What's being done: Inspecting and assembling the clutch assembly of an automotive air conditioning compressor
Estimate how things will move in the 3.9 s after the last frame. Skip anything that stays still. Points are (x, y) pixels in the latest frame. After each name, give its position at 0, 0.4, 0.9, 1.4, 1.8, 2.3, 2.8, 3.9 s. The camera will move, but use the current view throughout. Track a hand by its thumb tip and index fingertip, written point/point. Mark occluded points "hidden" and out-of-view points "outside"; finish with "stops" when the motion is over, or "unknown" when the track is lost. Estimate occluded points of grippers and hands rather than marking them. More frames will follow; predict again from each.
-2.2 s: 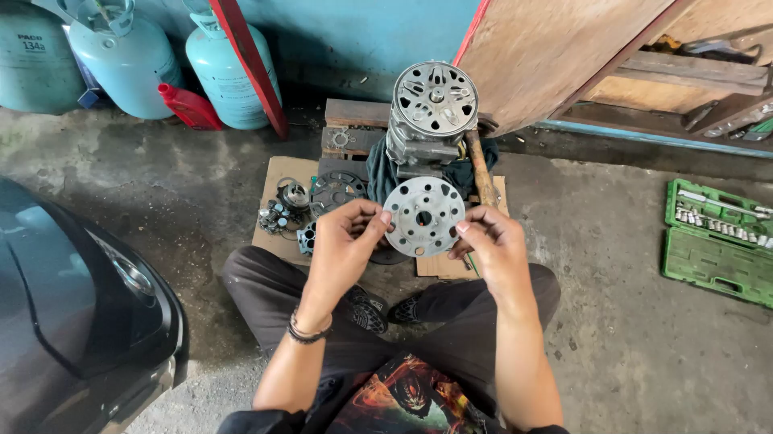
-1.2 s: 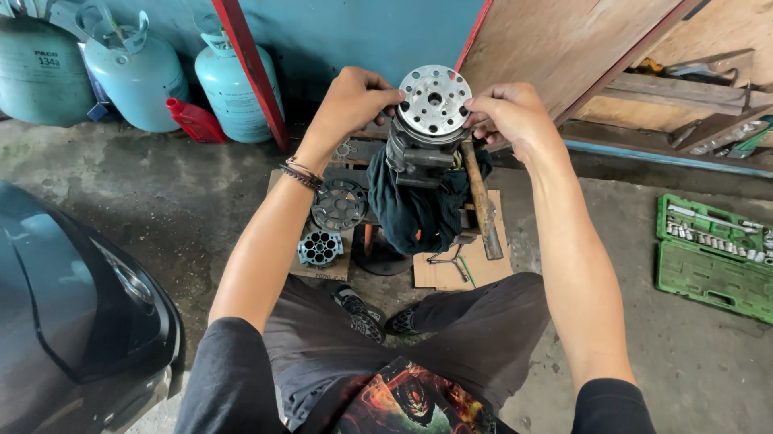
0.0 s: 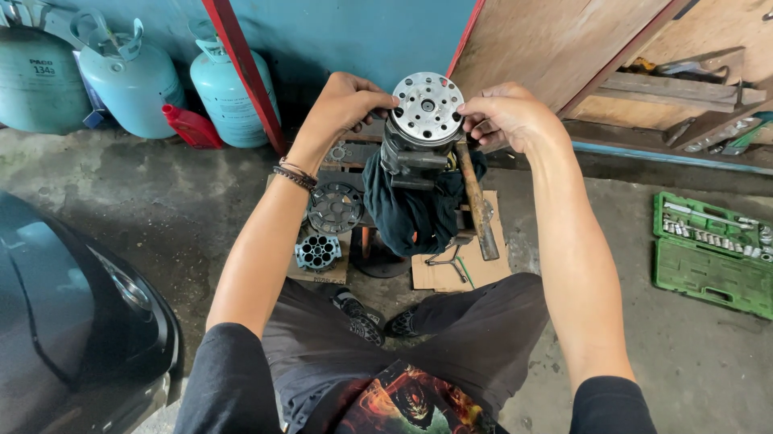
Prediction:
left hand: (396, 100)/(391, 105) (395, 104)/(389, 107) (393, 104)/(391, 108) (391, 109)/(383, 106) (390, 116)/(384, 104) (355, 120)/(364, 116) (308, 193)/(298, 187) (333, 156)/(315, 144)
right hand: (463, 106)/(463, 117) (464, 110)/(468, 124) (464, 110)/(473, 123) (461, 122)/(465, 122) (459, 122)/(462, 125) (486, 122)/(478, 138) (474, 206)/(467, 236) (465, 271)/(458, 278)

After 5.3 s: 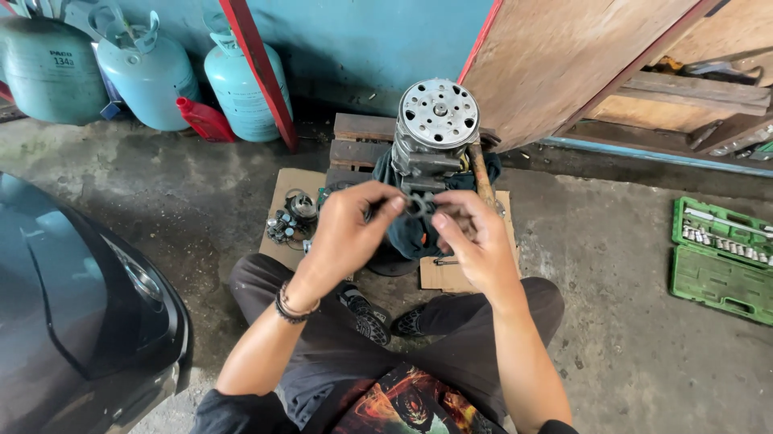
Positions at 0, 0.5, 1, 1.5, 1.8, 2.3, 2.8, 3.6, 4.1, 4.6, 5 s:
small star-shaped metal reed valve: (417, 206) (460, 206) (469, 236) (454, 244) (439, 245) (437, 246) (445, 247) (433, 251) (439, 250) (438, 253) (438, 256)
dark green rag: (411, 231) (411, 231) (415, 220) (423, 215) (417, 213) (414, 213) (412, 211) (417, 210) (414, 212) stops
left hand: (399, 204)/(407, 204) (391, 234)/(397, 220) (417, 259)/(417, 252) (420, 261)/(409, 230) (434, 264)/(407, 226) (425, 250)/(426, 239) (402, 240)/(412, 225) (410, 241)/(427, 258) (401, 247)/(428, 238) (413, 248)/(421, 258) (405, 256)/(420, 244)
right hand: (437, 217)/(434, 201) (472, 215)/(466, 217) (479, 242)/(481, 241) (462, 253)/(463, 240) (445, 254)/(441, 247) (442, 258)/(436, 251) (457, 260)/(449, 256) (435, 260)/(433, 255) (448, 257)/(444, 251) (440, 262)/(435, 260) (448, 265)/(444, 261)

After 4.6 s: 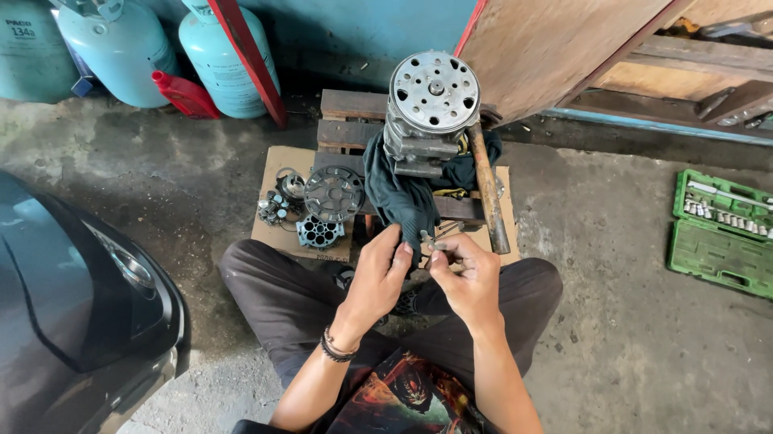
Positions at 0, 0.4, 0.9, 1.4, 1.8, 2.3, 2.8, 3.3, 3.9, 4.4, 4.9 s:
small star-shaped metal reed valve: (431, 246) (432, 248) (442, 235) (409, 240) (404, 235) (417, 251) hidden hidden hidden hidden hidden
dark green rag: (403, 206) (403, 207) (403, 207) (401, 202) (410, 203) (419, 216) (409, 211) (407, 208) (405, 206) stops
left hand: (404, 241)/(413, 251) (397, 248)/(413, 234) (413, 249)/(430, 242) (403, 241)/(428, 241) (395, 241)/(414, 253) (408, 252)/(417, 274) (415, 261)/(401, 287) (415, 250)/(405, 278) (400, 257)/(415, 220) (406, 254)/(418, 219) (395, 249)/(417, 218)
right hand: (434, 254)/(429, 253) (442, 256)/(439, 253) (454, 239)/(449, 237) (430, 252)/(431, 232) (453, 259)/(450, 256) (466, 257)/(450, 256) (425, 261)/(417, 235) (430, 238)/(420, 222) (407, 258)/(413, 234) (412, 228)/(422, 214) (403, 259)/(404, 243)

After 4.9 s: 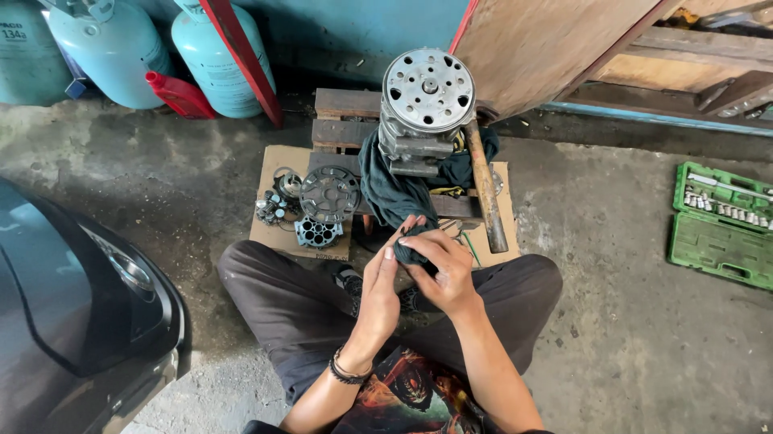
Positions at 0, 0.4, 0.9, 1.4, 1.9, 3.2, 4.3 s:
left hand: (391, 248)/(412, 217) (400, 253)/(412, 227) (388, 242)/(401, 222) (400, 247)/(406, 226) (381, 238)/(395, 218) (379, 240)/(385, 217) (382, 243)/(388, 221)
right hand: (399, 259)/(400, 242) (408, 228)/(416, 216) (401, 246)/(413, 232) (406, 223)/(415, 214) (432, 227)/(430, 217) (396, 239)/(403, 224) (396, 225)/(403, 214)

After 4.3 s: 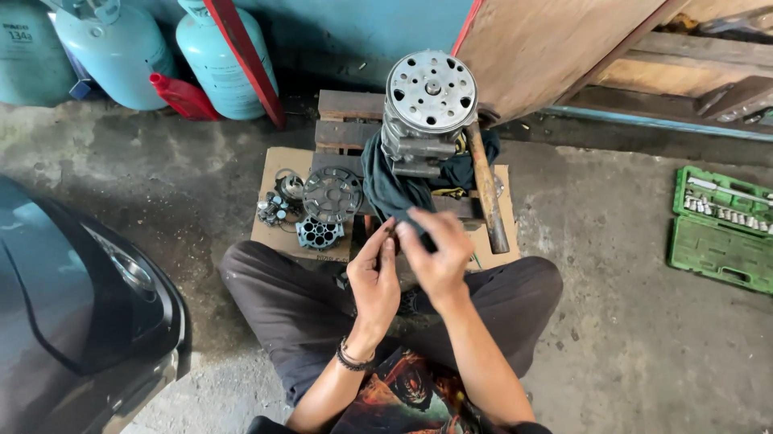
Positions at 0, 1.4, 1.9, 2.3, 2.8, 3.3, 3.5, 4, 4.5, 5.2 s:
left hand: (386, 242)/(392, 220) (360, 217)/(407, 207) (371, 224)/(406, 197) (369, 222)/(404, 202) (357, 219)/(393, 204) (360, 219)/(398, 206) (360, 221)/(394, 211) (362, 218)/(403, 206) (341, 224)/(413, 203) (363, 222)/(414, 210)
right hand: (400, 223)/(407, 212) (385, 260)/(387, 242) (385, 251)/(388, 236) (388, 260)/(381, 249) (405, 243)/(407, 229) (410, 240)/(412, 223) (388, 263)/(387, 249) (390, 270)/(387, 256) (389, 247)/(388, 229) (385, 244)/(386, 233)

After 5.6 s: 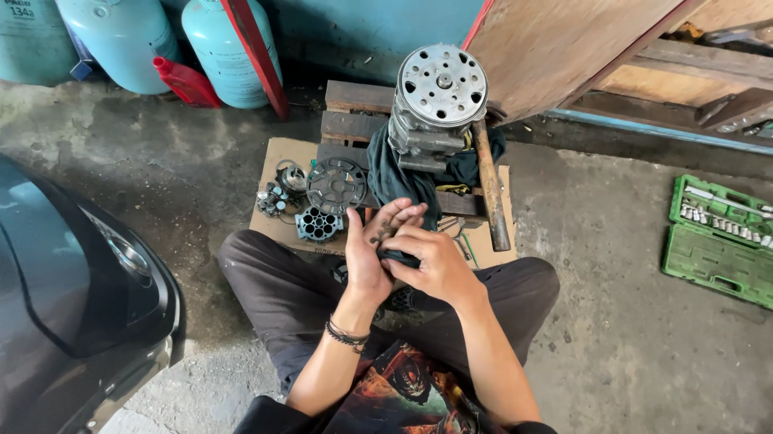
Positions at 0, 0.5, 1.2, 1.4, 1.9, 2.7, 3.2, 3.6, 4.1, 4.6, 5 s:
small star-shaped metal reed valve: (382, 236) (379, 232) (382, 233) (383, 233) (386, 234) (366, 235) (383, 233) (407, 233) (423, 226) (428, 211) (435, 198)
dark green rag: (402, 188) (400, 184) (406, 188) (405, 183) (406, 184) (426, 197) (422, 188) stops
left hand: (345, 209)/(407, 200) (340, 204)/(391, 196) (365, 212)/(413, 206) (364, 208)/(414, 198) (358, 210)/(398, 197) (330, 211)/(366, 208) (355, 207)/(384, 197) (366, 215)/(407, 198) (411, 229)/(415, 237) (412, 212)/(414, 223) (420, 197)/(424, 206)
right hand: (386, 259)/(382, 251) (386, 257)/(386, 246) (387, 244)/(387, 234) (384, 243)/(384, 230) (399, 235)/(400, 227) (486, 184)/(492, 173) (436, 220)/(438, 214) (422, 235)/(418, 242) (436, 230)/(436, 241) (444, 222)/(440, 224) (450, 209)/(448, 212)

